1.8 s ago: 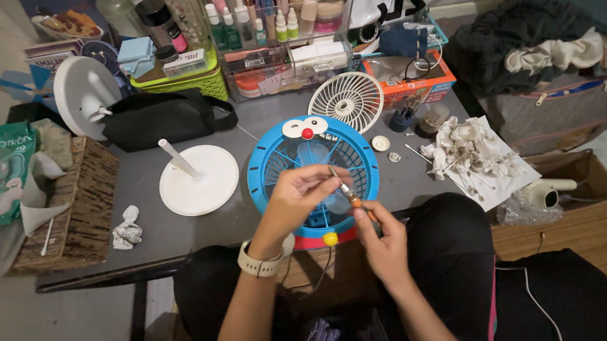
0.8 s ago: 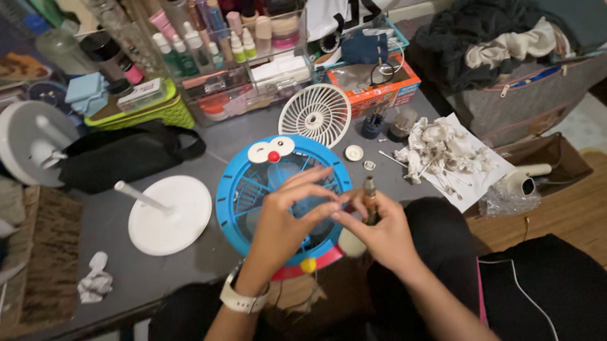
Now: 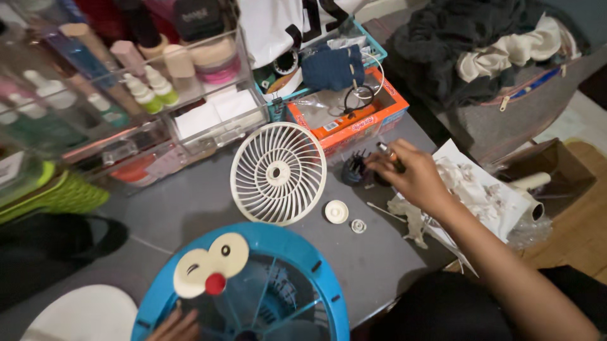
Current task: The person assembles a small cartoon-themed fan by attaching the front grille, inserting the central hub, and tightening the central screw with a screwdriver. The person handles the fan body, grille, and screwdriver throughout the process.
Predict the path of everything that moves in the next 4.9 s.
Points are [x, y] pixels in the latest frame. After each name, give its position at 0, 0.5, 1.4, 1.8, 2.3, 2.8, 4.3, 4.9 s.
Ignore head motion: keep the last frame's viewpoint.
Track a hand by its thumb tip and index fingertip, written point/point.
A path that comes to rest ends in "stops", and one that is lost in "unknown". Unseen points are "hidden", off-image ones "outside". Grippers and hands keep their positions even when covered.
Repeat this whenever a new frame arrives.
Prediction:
orange and dark green screwdriver: [395, 159] [390, 157] [370, 131] [384, 125] [347, 269] outside outside outside
thin metal screwdriver bit: hidden hidden hidden [355, 146] [315, 321] [217, 322] outside [270, 315]
left hand: [203, 319]/[197, 304] [218, 326]/[214, 311] unknown
right hand: [373, 167]/[393, 166] [368, 168]/[386, 162] [359, 152]/[356, 141] [362, 149]/[369, 138] [317, 312]/[328, 298] outside/[288, 338] outside outside

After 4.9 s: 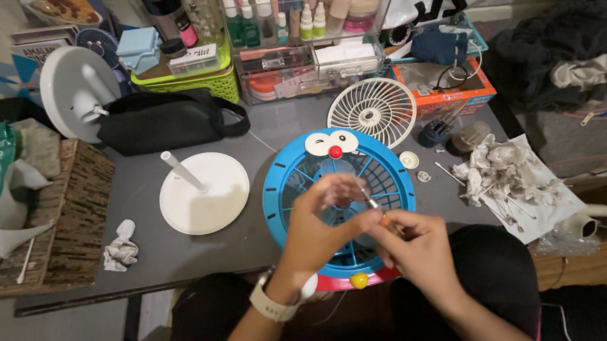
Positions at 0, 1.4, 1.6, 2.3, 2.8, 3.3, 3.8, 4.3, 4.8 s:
orange and dark green screwdriver: [389, 224] [376, 228] [375, 227] [375, 227] [373, 226] [379, 251] [409, 203] [402, 147] [392, 154]
thin metal screwdriver bit: [363, 192] [347, 193] [346, 192] [347, 194] [342, 192] [346, 210] [366, 185] hidden hidden
left hand: [369, 215]/[365, 188] [365, 217]/[363, 208] [358, 217]/[355, 198] [366, 215]/[360, 207] [369, 217]/[364, 211] [363, 235]/[368, 217] [356, 226]/[346, 168] [345, 213]/[337, 192] [346, 208]/[338, 190]
right hand: [371, 225]/[372, 238] [357, 233]/[361, 247] [358, 232]/[363, 247] [357, 233]/[360, 246] [358, 231]/[359, 240] [384, 239]/[359, 252] [415, 207]/[403, 207] [399, 161]/[408, 124] [386, 170]/[389, 133]

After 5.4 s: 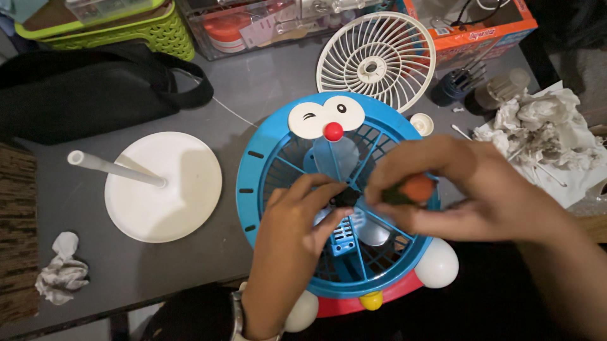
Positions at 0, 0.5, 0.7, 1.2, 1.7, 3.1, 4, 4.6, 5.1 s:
orange and dark green screwdriver: [406, 191] [402, 200] [430, 166] [400, 185] [423, 171] [360, 174] [357, 185] [340, 192] [372, 173]
left hand: [350, 212]/[342, 188] [352, 212]/[344, 189] [351, 213]/[343, 189] [348, 212]/[341, 190] [343, 222]/[338, 188] [342, 212]/[338, 171] [351, 217]/[345, 175] [343, 212]/[338, 183] [338, 206]/[340, 176]
right hand: [386, 214]/[380, 178] [398, 233]/[379, 185] [378, 180]/[423, 157] [412, 195]/[377, 176] [468, 175]/[427, 140] [325, 206]/[325, 146] [379, 199]/[348, 164] [366, 215]/[324, 176] [341, 193]/[371, 157]

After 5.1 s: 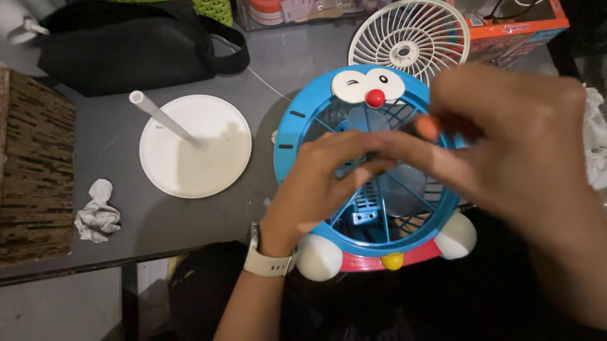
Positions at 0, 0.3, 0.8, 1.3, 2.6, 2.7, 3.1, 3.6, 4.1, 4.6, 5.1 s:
orange and dark green screwdriver: [424, 129] [394, 127] [425, 132] [405, 116] [453, 174] [447, 179] [443, 204] [422, 204] [421, 201] [411, 214] [398, 213]
thin metal screwdriver bit: hidden hidden hidden hidden [403, 162] [396, 165] [398, 165] [401, 163] [416, 156] [399, 161] [388, 153]
left hand: [377, 167]/[382, 137] [382, 164]/[384, 142] [381, 169]/[386, 144] [387, 156]/[384, 129] [411, 180]/[417, 153] [412, 178]/[417, 154] [407, 173]/[409, 161] [425, 191]/[432, 188] [422, 189]/[426, 170] [426, 201]/[417, 145] [386, 159]/[391, 142]
right hand: [390, 147]/[425, 114] [422, 137]/[394, 93] [413, 123]/[466, 127] [421, 134]/[394, 101] [494, 165]/[465, 166] [491, 171]/[463, 174] [443, 215]/[425, 200] [436, 207]/[413, 219] [410, 209]/[407, 201] [405, 219]/[400, 209] [393, 223]/[384, 218]

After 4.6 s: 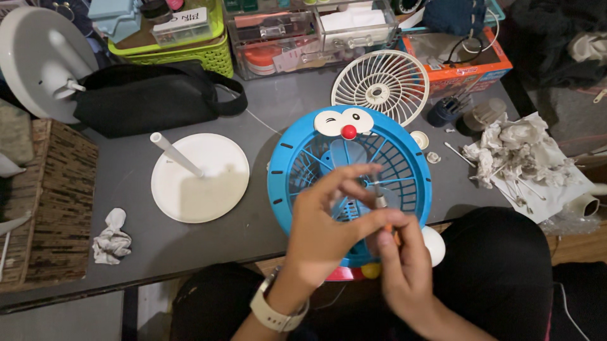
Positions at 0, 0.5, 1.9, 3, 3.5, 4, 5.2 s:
orange and dark green screwdriver: [390, 230] [379, 230] [386, 222] [394, 236] [397, 226] [490, 137] [386, 155]
thin metal screwdriver bit: [376, 185] [358, 178] [371, 182] [381, 178] [375, 178] [404, 150] hidden
left hand: [391, 215]/[382, 171] [357, 183]/[361, 170] [383, 212]/[381, 183] [378, 215]/[386, 194] [375, 199]/[384, 197] [327, 182]/[321, 162] [349, 204]/[336, 191]
right hand: [384, 235]/[380, 226] [375, 238]/[368, 235] [392, 232]/[379, 234] [405, 226]/[382, 238] [403, 219]/[407, 247] [472, 144]/[487, 125] [382, 173]/[376, 140]

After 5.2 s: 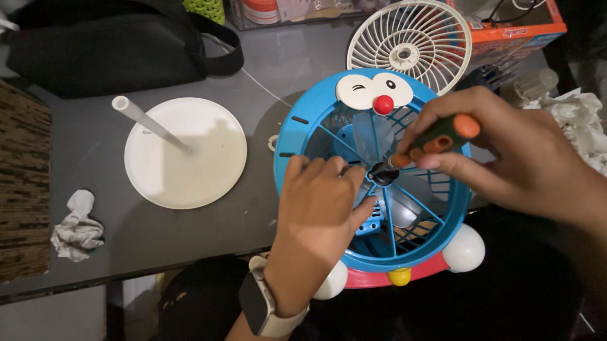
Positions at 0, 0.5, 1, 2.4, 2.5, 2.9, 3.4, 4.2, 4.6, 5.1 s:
orange and dark green screwdriver: [436, 141] [434, 147] [436, 147] [426, 148] [425, 139] [411, 147] [427, 151] [416, 170] [416, 153] [421, 137]
left hand: [374, 199]/[358, 182] [372, 199]/[358, 181] [379, 198]/[361, 179] [379, 185]/[375, 149] [387, 178]/[380, 148] [385, 180]/[378, 150] [373, 192]/[375, 164] [379, 180]/[379, 154] [372, 184]/[378, 153] [380, 178]/[385, 155]
right hand: [427, 164]/[426, 120] [431, 178]/[415, 138] [406, 166]/[430, 138] [431, 159]/[412, 130] [430, 154]/[393, 117] [431, 171]/[386, 136] [406, 176]/[470, 166] [439, 190]/[408, 152] [409, 164]/[443, 141] [409, 173]/[416, 119]

